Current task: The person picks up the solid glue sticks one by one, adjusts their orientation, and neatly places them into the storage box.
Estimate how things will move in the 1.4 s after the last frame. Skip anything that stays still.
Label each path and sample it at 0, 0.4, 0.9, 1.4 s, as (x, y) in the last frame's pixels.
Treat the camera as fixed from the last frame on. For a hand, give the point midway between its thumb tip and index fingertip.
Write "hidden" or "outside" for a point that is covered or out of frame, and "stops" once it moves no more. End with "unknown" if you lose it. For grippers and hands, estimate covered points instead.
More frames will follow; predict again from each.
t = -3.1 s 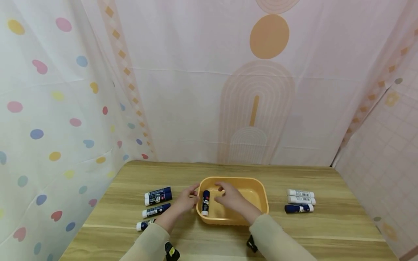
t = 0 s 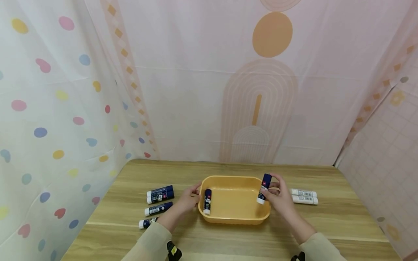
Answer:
blue glue stick with white base: (264, 188) (244, 191) (218, 199) (215, 202)
right hand: (255, 181) (234, 183) (207, 192) (203, 194)

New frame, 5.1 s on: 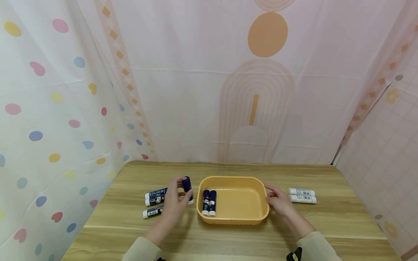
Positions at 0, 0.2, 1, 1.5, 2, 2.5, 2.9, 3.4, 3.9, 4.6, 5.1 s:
blue glue stick with white base: (188, 190) (200, 189) (222, 200) (225, 201) (221, 202) stops
blue glue stick with white base: (156, 211) (156, 211) (156, 211) (156, 211) (156, 211) (156, 211) (156, 211) (160, 210) (160, 207) (168, 194) (171, 189)
left hand: (180, 183) (193, 184) (216, 195) (219, 195) (216, 196) (201, 185) (177, 196) (159, 205) (155, 202) (160, 186) (162, 184)

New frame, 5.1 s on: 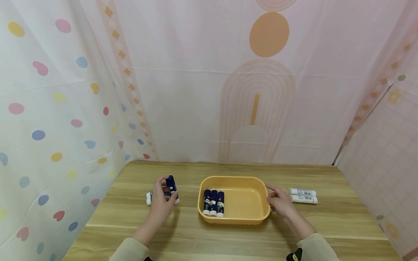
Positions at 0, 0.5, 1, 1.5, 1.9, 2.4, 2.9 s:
blue glue stick with white base: (173, 188) (191, 187) (218, 193) (231, 199) (233, 199) (229, 200) (227, 203)
left hand: (164, 183) (183, 180) (210, 187) (223, 195) (225, 195) (224, 197) (222, 188)

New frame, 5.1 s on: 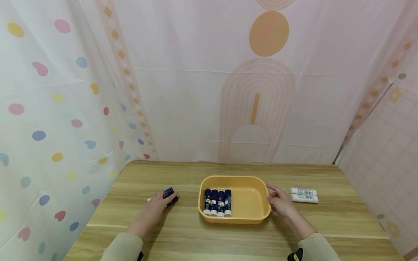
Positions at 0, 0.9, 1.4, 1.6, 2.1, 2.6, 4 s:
blue glue stick with white base: (169, 203) (174, 187) (183, 187) (189, 185) (219, 190) (236, 197) (235, 204)
left hand: (162, 198) (169, 181) (176, 180) (181, 179) (213, 185) (229, 191) (228, 189)

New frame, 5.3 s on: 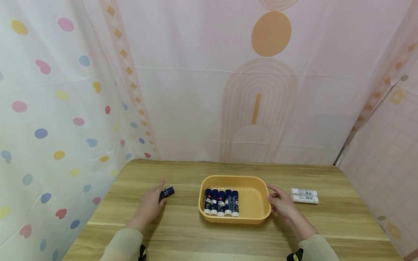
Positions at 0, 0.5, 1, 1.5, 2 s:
blue glue stick with white base: (163, 195) (165, 194) (166, 187) (171, 185) (194, 178)
left hand: (157, 187) (157, 188) (161, 181) (163, 179) (185, 173)

